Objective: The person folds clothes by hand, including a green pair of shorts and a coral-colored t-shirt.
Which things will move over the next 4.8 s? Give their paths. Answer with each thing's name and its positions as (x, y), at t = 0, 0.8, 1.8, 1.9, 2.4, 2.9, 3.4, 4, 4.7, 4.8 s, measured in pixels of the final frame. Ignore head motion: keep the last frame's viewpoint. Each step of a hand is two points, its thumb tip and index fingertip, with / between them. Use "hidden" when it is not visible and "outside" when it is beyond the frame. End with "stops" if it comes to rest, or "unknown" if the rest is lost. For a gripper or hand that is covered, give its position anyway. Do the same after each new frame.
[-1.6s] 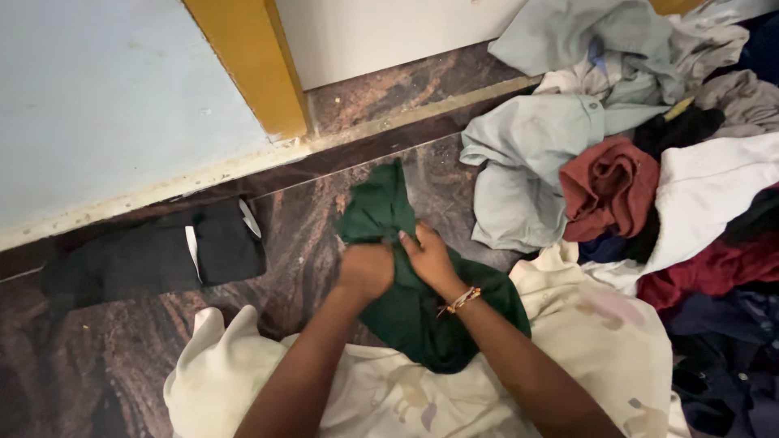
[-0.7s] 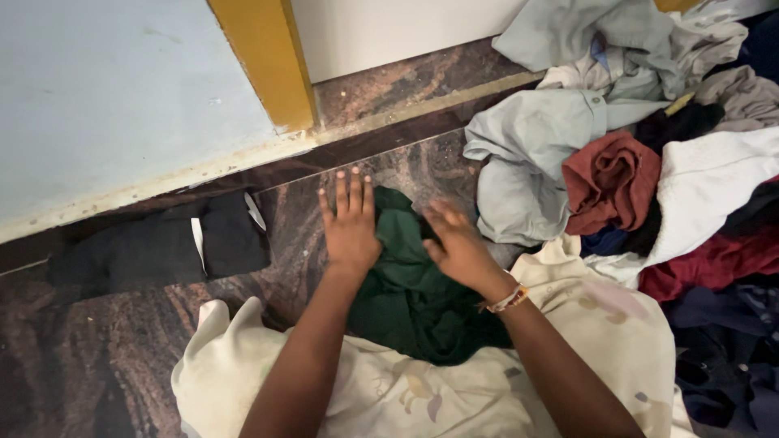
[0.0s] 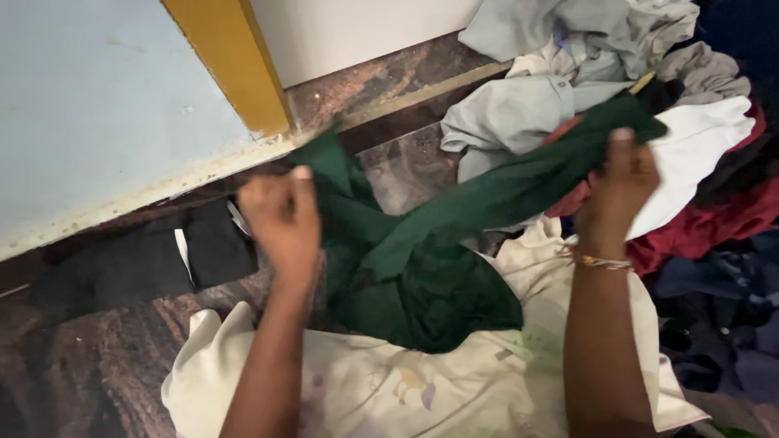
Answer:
dark green shorts: (408, 262) (441, 373) (401, 259) (404, 260) (402, 252) (403, 257) (405, 255) (417, 255) (428, 257) (428, 260)
left hand: (301, 177)/(295, 184) (196, 178)/(171, 177) (289, 208)/(257, 201) (287, 202)/(259, 194) (313, 178)/(294, 144) (341, 204)/(334, 176) (348, 188)/(343, 187) (369, 176)/(358, 172) (430, 198)/(427, 176) (434, 204)/(424, 182)

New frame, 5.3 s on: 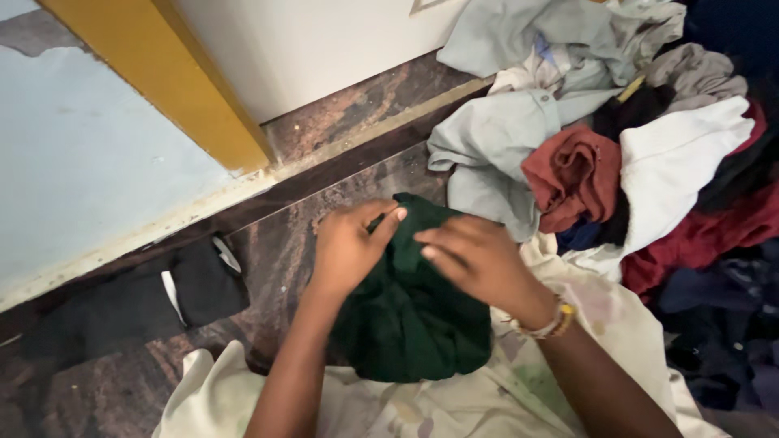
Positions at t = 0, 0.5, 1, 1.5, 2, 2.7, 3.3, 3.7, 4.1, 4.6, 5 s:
dark green shorts: (411, 302) (406, 301) (404, 300) (409, 298) (405, 304) (418, 294) (406, 308) (392, 309) (391, 319) (396, 313) (398, 300)
left hand: (403, 213)/(396, 206) (406, 213)/(399, 207) (387, 208)/(380, 205) (399, 214)/(387, 224) (384, 219)/(382, 209) (412, 241)/(398, 236) (399, 246)/(397, 238) (363, 203)/(367, 213) (365, 201)/(371, 204) (393, 252)/(394, 222) (357, 226)/(365, 209)
right hand: (430, 253)/(425, 235) (409, 238)/(412, 220) (424, 238)/(433, 215) (416, 225)/(430, 224) (423, 260)/(421, 233) (482, 193)/(475, 185) (450, 210)/(439, 201) (407, 254)/(409, 238) (374, 315)/(404, 308) (401, 249)/(403, 241) (410, 236)/(445, 234)

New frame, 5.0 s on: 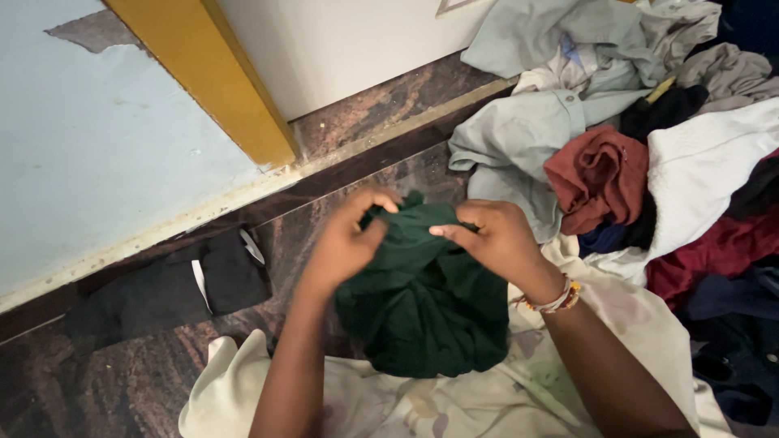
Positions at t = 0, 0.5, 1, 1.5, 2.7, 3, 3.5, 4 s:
dark green shorts: (424, 294) (438, 286) (433, 290) (437, 300) (416, 260) (287, 271) (272, 266) (279, 271)
left hand: (384, 220)/(393, 203) (400, 237)/(394, 234) (412, 211)/(402, 227) (428, 210)/(432, 223) (308, 183)/(297, 171) (114, 196)/(111, 189) (68, 221)/(85, 219) (94, 210)/(91, 218)
right hand: (437, 232)/(472, 230) (486, 192)/(509, 198) (470, 212)/(470, 221) (453, 221)/(446, 195) (466, 219)/(466, 205) (457, 283)/(470, 261) (450, 299)/(445, 270) (492, 234)/(477, 216)

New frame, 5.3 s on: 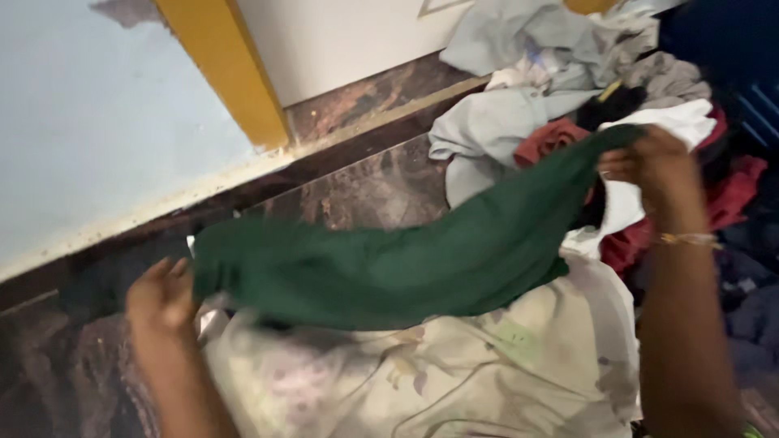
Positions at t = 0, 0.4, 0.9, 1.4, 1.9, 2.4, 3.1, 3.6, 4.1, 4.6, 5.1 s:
dark green shorts: (420, 268) (435, 235) (383, 239) (427, 240) (424, 249) (357, 259) (401, 193) (427, 251) (420, 154) (427, 202) (427, 256)
left hand: (166, 269)/(186, 266) (289, 211)/(285, 204) (487, 248)/(460, 228) (323, 247)/(319, 219) (262, 253)/(262, 256) (437, 233)/(425, 213) (214, 140)/(207, 129) (347, 299)/(345, 260) (280, 83)/(288, 47) (320, 315)/(317, 258) (315, 312)/(310, 306)
right hand: (639, 143)/(627, 140) (564, 164)/(557, 162) (466, 222)/(464, 216) (598, 181)/(591, 171) (591, 189)/(586, 177) (462, 212)/(456, 193) (636, 96)/(627, 70) (552, 284)/(545, 244) (703, 32)/(675, 23) (575, 292)/(564, 260) (541, 308)/(523, 278)

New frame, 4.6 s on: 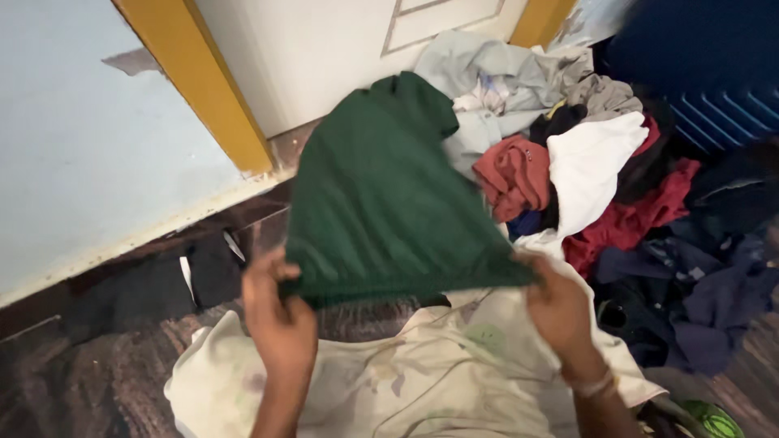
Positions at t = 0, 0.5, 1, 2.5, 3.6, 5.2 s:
dark green shorts: (383, 201) (390, 252) (386, 232) (404, 234) (387, 228) (412, 65)
left hand: (287, 306)/(282, 253) (289, 311)/(286, 306) (367, 301)/(359, 284) (450, 318)/(419, 281) (270, 252)/(257, 234) (188, 113)/(135, 131)
right hand: (526, 277)/(515, 249) (493, 293)/(474, 265) (385, 328)/(386, 282) (482, 224)/(472, 219) (529, 229)/(522, 196) (719, 11)/outside

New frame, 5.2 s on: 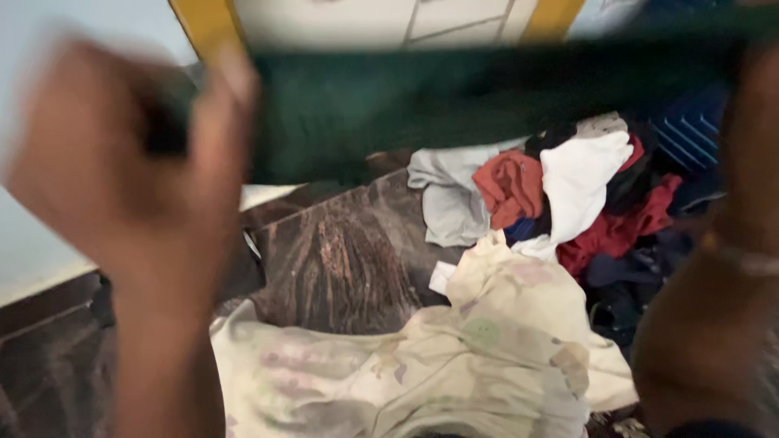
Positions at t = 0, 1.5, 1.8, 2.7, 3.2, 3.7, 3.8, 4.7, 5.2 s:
dark green shorts: (426, 97) (368, 291) (367, 291) (346, 265) (261, 307) (336, 314) (345, 303) (324, 244) (369, 237)
left hand: (249, 130)/(208, 143) (287, 378)/(281, 352) (310, 367)/(295, 346) (375, 322)/(369, 288) (87, 269)/(96, 255) (92, 249)/(94, 250) (128, 259)/(122, 261) (380, 255)/(367, 226) (367, 258)/(365, 253)
right hand: (660, 62)/(669, 15) (500, 305)/(487, 284) (473, 320)/(456, 293) (379, 321)/(383, 297) (426, 313)/(426, 291) (544, 276)/(539, 269) (507, 245)/(503, 238) (423, 236)/(414, 223) (502, 196)/(500, 183)

